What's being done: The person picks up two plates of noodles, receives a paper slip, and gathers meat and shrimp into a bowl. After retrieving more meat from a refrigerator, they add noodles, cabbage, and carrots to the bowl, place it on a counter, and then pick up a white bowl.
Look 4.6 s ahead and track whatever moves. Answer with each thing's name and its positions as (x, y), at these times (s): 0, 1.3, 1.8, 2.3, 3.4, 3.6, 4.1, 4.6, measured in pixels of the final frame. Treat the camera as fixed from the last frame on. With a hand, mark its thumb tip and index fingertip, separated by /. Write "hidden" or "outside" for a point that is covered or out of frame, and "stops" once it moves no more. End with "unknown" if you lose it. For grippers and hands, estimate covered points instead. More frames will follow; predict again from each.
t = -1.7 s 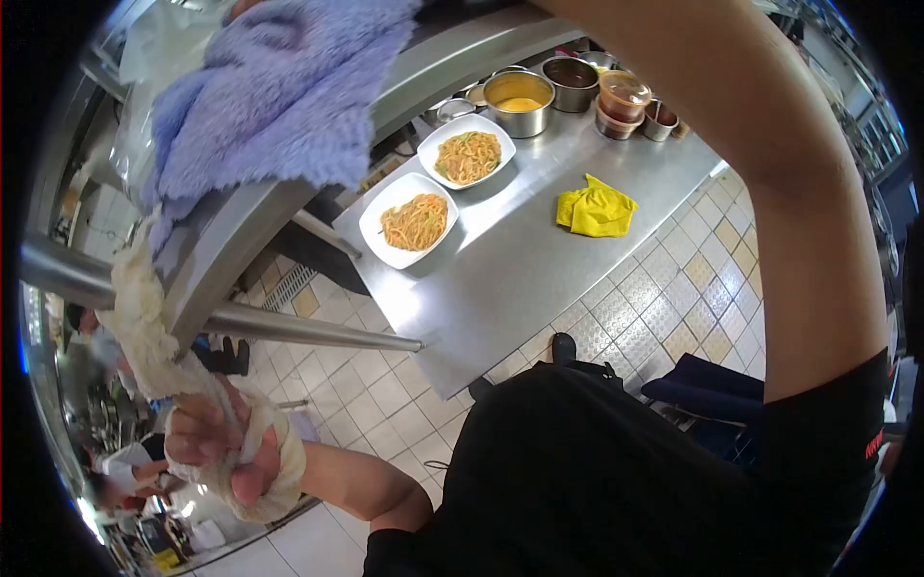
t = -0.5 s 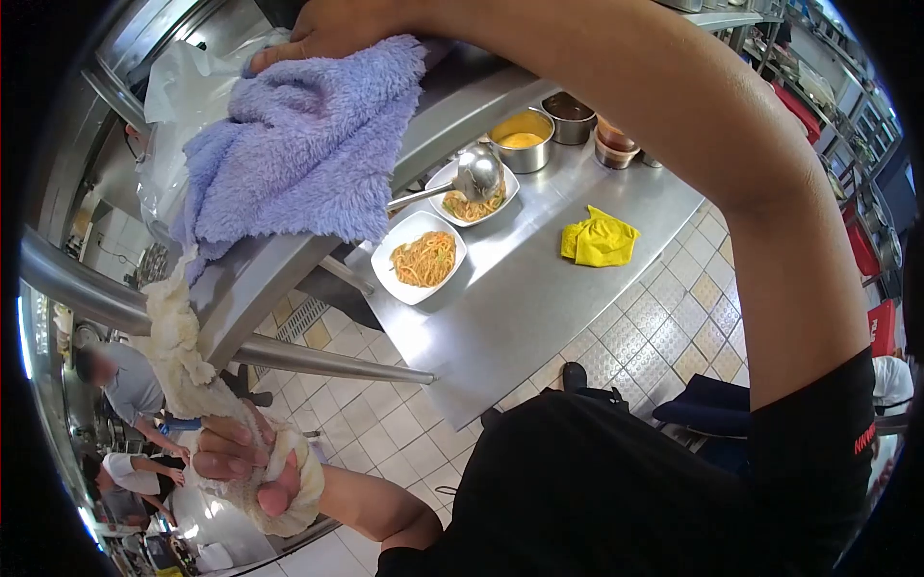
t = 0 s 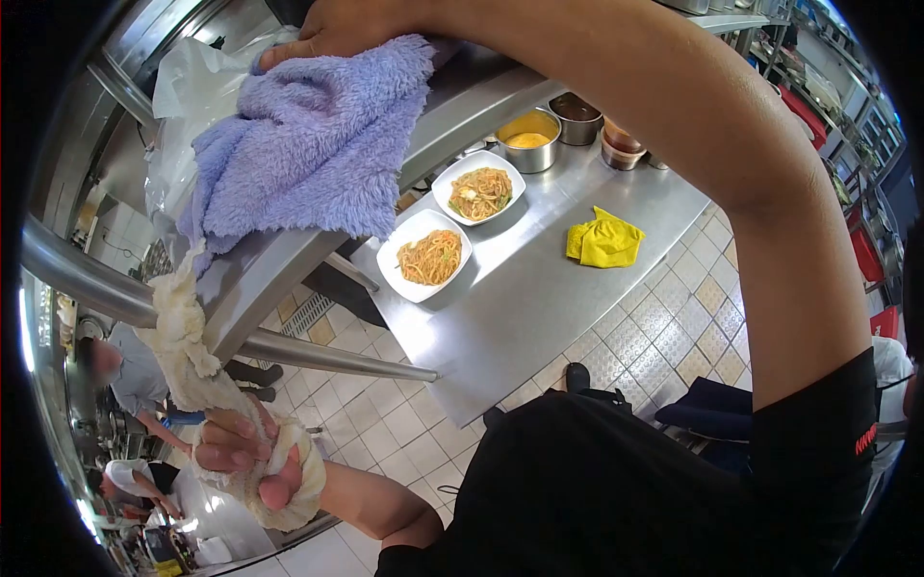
left hand: (283, 507)/(225, 449) (290, 506)/(222, 444) (287, 516)/(240, 461) (284, 513)/(241, 460) (295, 510)/(245, 460) (296, 513)/(247, 460) (302, 512)/(247, 461) (304, 512)/(248, 461)

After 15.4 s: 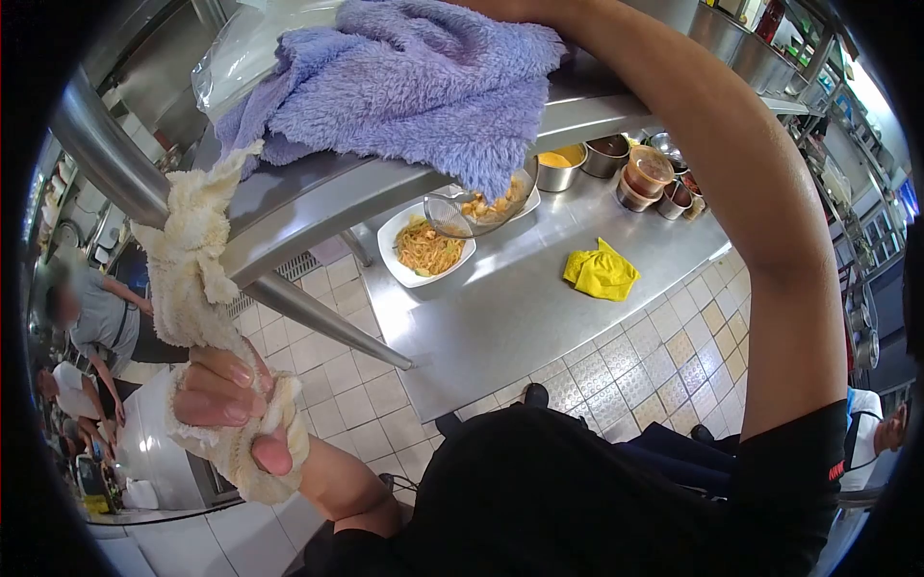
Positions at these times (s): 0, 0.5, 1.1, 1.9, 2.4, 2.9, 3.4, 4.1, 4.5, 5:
left hand: (294, 480)/(229, 412) (296, 485)/(232, 412) (288, 490)/(231, 410) (294, 477)/(231, 413) (292, 467)/(227, 404) (300, 473)/(232, 412) (276, 461)/(230, 409) (289, 458)/(231, 408) (291, 471)/(231, 410) (290, 473)/(225, 409)

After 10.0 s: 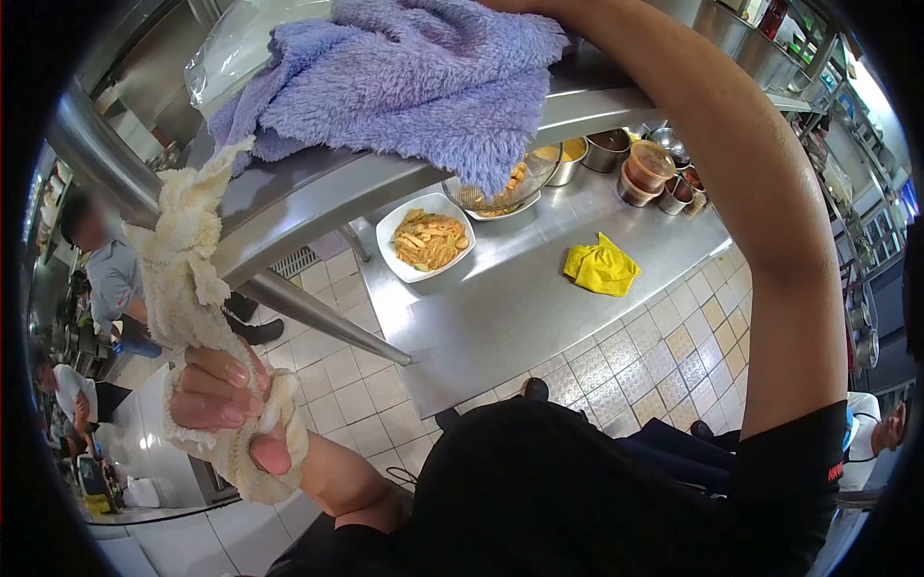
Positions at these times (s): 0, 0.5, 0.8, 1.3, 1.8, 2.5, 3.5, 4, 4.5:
cream knotted towel: (196, 326) (195, 326) (196, 326) (196, 327) (196, 327) (195, 328) (195, 328) (195, 327) (221, 343)
left hand: (293, 472)/(227, 411) (284, 468)/(227, 413) (267, 469)/(228, 414) (287, 484)/(231, 409) (295, 484)/(228, 414) (261, 459)/(232, 413) (290, 483)/(230, 412) (291, 484)/(227, 411) (246, 370)/(201, 354)

